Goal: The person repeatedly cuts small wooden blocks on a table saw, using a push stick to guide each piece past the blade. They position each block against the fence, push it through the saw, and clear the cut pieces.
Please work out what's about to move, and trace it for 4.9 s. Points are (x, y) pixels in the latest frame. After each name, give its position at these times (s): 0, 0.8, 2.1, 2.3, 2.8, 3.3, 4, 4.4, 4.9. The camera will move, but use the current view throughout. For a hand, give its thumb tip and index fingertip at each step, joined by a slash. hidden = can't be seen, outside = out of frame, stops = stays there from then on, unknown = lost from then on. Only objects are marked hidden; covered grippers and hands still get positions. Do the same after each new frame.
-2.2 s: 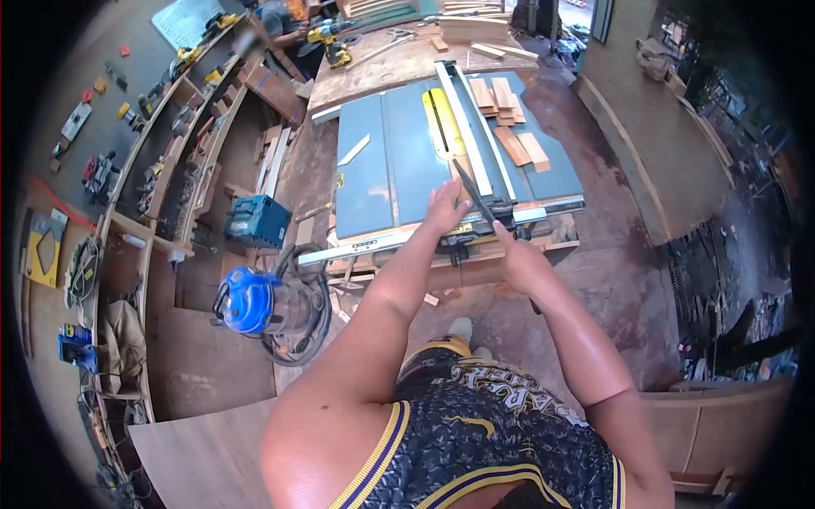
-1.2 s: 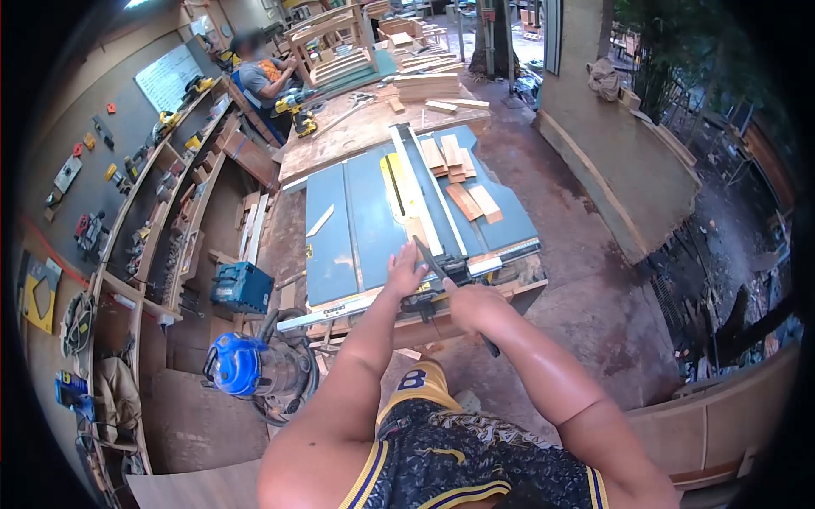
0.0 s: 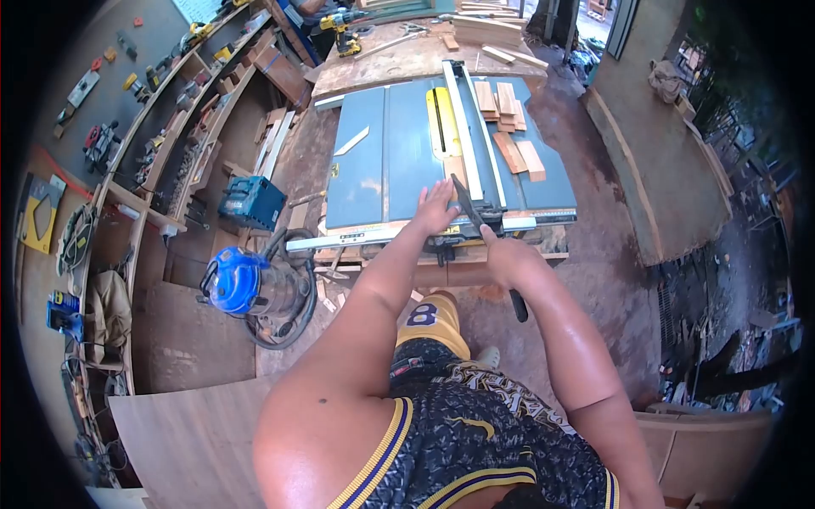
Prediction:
black push stick: (481, 230) (480, 232) (456, 219) (460, 216) (468, 220) (460, 215) (456, 214) (456, 210) (448, 201)
small wooden block: (455, 171) (452, 168) (445, 168) (449, 169) (452, 174) (449, 168) (434, 168) (431, 165) (422, 159)
right hand: (505, 263)/(491, 228) (497, 257)/(490, 228) (470, 260)/(466, 226) (477, 257)/(470, 226) (474, 252)/(472, 231) (469, 255)/(463, 220) (475, 261)/(461, 215) (469, 260)/(462, 212) (465, 245)/(457, 207)

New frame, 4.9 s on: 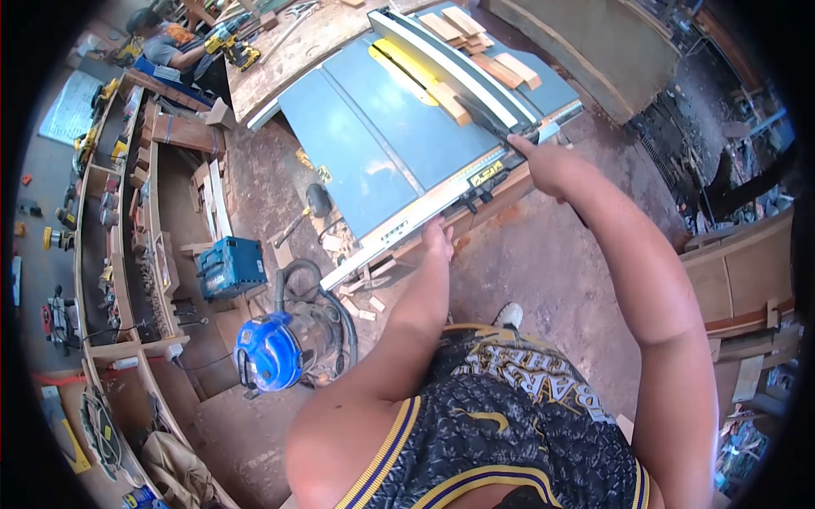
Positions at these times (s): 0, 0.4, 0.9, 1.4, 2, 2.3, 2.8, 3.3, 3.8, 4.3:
black push stick: (509, 136) (511, 137) (498, 128) (488, 117) (471, 101) (464, 95) (446, 75) (414, 56) (375, 0) (571, 79)
small wooden block: (450, 104) (450, 103) (441, 95) (435, 88) (426, 79) (420, 77) (408, 64) (397, 54) (340, 18) (340, 18)
left hand: (443, 215)/(440, 208) (441, 218)/(430, 211) (434, 241)/(431, 232) (431, 239)/(427, 231) (439, 229)/(437, 221) (438, 230)/(434, 220) (440, 234)/(431, 221) (430, 276)/(431, 259) (350, 356)/(351, 348) (430, 259)/(437, 251)
right hand: (558, 173)/(517, 139) (561, 179)/(517, 138) (542, 157)/(501, 125) (529, 151)/(488, 116) (513, 132)/(473, 102) (504, 114)/(466, 92) (477, 84)/(444, 71) (444, 61)/(418, 54) (391, 16)/outside (589, 117)/(586, 90)

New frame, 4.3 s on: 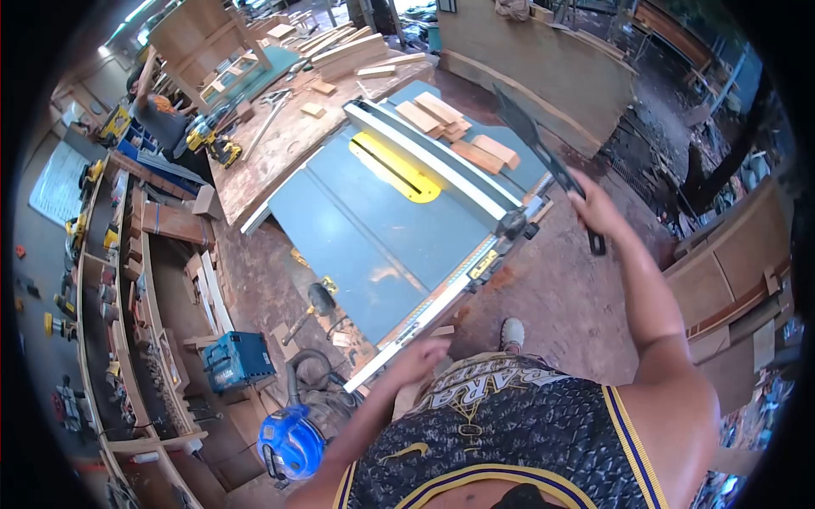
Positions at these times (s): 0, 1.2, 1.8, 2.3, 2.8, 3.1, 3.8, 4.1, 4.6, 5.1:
black push stick: (550, 162) (588, 206) (533, 220) (518, 259) (539, 267) (551, 267) (550, 275) (541, 262) (544, 269) (537, 257)
pale wooden block: (497, 150) (539, 170) (442, 235) (444, 210) (455, 207) (446, 201) (429, 190) (435, 191) (439, 223) (459, 213)
left hand: (445, 354)/(450, 345) (545, 182)/(536, 168) (439, 232)/(436, 227) (447, 216)/(430, 204) (460, 228)/(443, 209) (455, 224)/(435, 204) (442, 212)/(422, 193) (455, 218)/(435, 198) (447, 242)/(451, 252) (471, 237)/(449, 214)
right hand: (571, 197)/(565, 169) (602, 239)/(595, 221) (564, 255)/(553, 231) (540, 305)/(540, 277) (568, 305)/(561, 278) (582, 303)/(573, 279) (581, 309)/(572, 284) (577, 294)/(569, 266) (573, 307)/(566, 279) (576, 286)/(558, 259)

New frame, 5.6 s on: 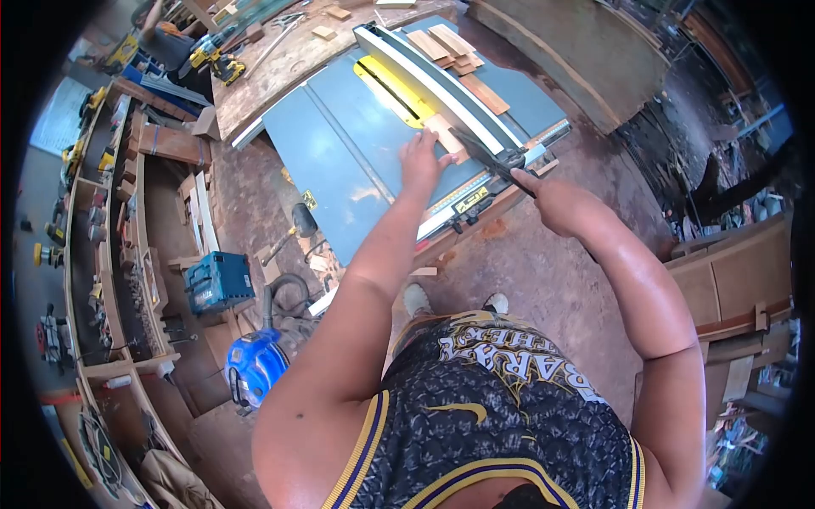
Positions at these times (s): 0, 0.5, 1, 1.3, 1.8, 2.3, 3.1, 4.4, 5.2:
black push stick: (511, 174) (510, 181) (516, 191) (515, 190) (489, 168) (464, 141) (434, 108) (393, 62) (507, 59)
pale wooden block: (446, 136) (452, 136) (446, 134) (446, 134) (434, 120) (421, 106) (403, 89) (370, 58) (340, 40)
left hand: (455, 158)/(435, 135) (451, 164)/(437, 143) (417, 233)/(418, 230) (410, 237)/(412, 232) (415, 245)/(417, 242) (419, 240)/(417, 236) (421, 247)/(417, 239) (416, 263)/(417, 256) (431, 273)/(438, 271)
right hand: (557, 203)/(520, 172) (541, 206)/(513, 173) (561, 215)/(515, 178) (560, 218)/(515, 182) (526, 189)/(487, 160) (505, 162)/(465, 128) (466, 120)/(433, 102) (411, 52)/(397, 59) (528, 81)/(522, 61)

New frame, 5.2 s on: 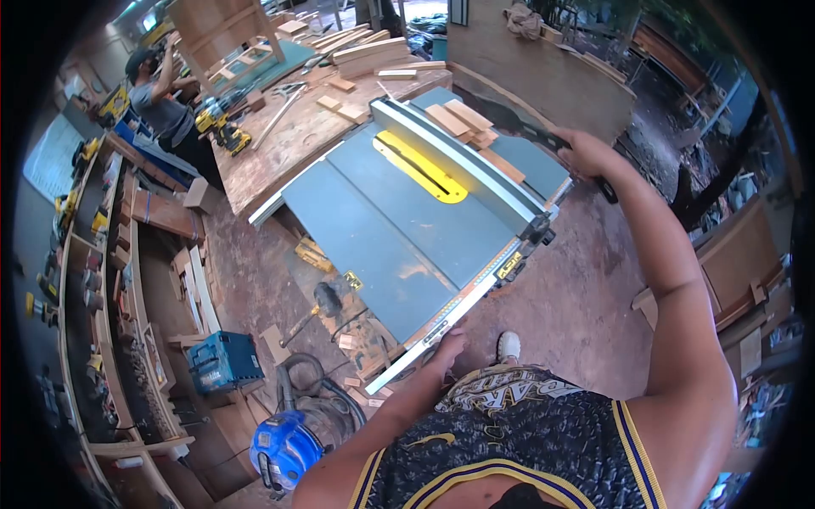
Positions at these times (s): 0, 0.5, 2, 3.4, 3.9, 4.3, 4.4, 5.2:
black push stick: (541, 137) (518, 151) (573, 274) (523, 216) (498, 199) (474, 180) (467, 176) (380, 115)
reddish wooden block: (502, 165) (501, 166) (483, 214) (463, 189) (443, 177) (422, 163) (418, 159) (353, 115)
left hand: (465, 337)/(471, 334) (511, 319)/(511, 317) (495, 240)/(484, 224) (478, 232)/(469, 217) (458, 311)/(457, 309) (453, 311)/(448, 307) (454, 310)/(447, 306) (418, 417)/(416, 412)
right hand: (561, 156)/(552, 137) (523, 181)/(530, 171) (603, 309)/(599, 293) (558, 238)/(522, 212) (533, 214)/(498, 192) (503, 188)/(474, 176) (495, 183)/(466, 171) (400, 121)/(383, 120)

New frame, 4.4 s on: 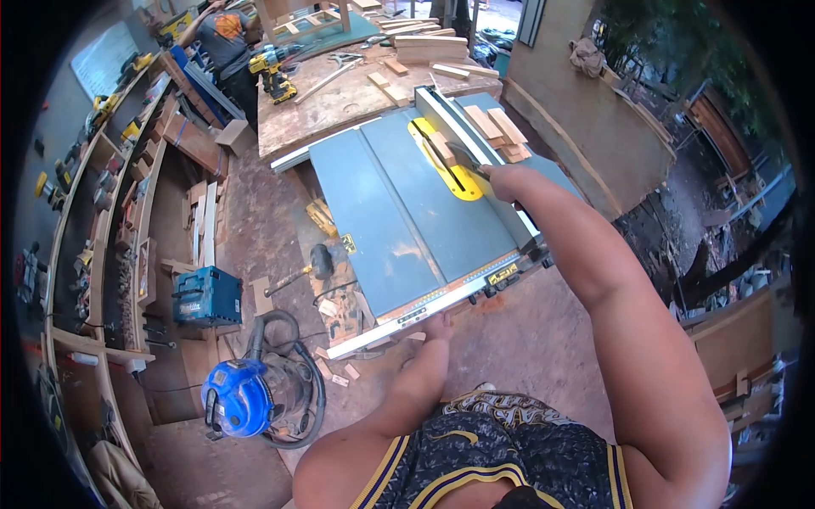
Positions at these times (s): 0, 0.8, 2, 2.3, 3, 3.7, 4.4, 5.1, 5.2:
black push stick: (484, 173) (421, 100) (593, 237) (595, 244) (476, 224) (428, 231) (530, 299) (579, 294) (582, 296)
reddish wooden block: (443, 148) (398, 96) stops
tan wooden block: hidden hidden (516, 118) (502, 111) (424, 278) (364, 306) (470, 242) (513, 231) (501, 231)
thin wood offcut: hidden hidden hidden hidden (453, 148) (287, 191) hidden hidden hidden
left hand: (439, 307)/(434, 301) (373, 402)/(373, 397) (537, 148)/(538, 134) (522, 118)/(519, 117) (412, 300)/(404, 299) (349, 329)/(342, 327) (466, 257)/(466, 228) (502, 237)/(506, 215) (490, 235)/(498, 213)
right hand: (508, 186)/(485, 169) (438, 110)/(422, 106) (595, 263)/(594, 256) (600, 274)/(598, 274) (488, 246)/(481, 215) (439, 240)/(434, 215) (540, 337)/(542, 306) (596, 333)/(593, 303) (598, 334)/(596, 305)

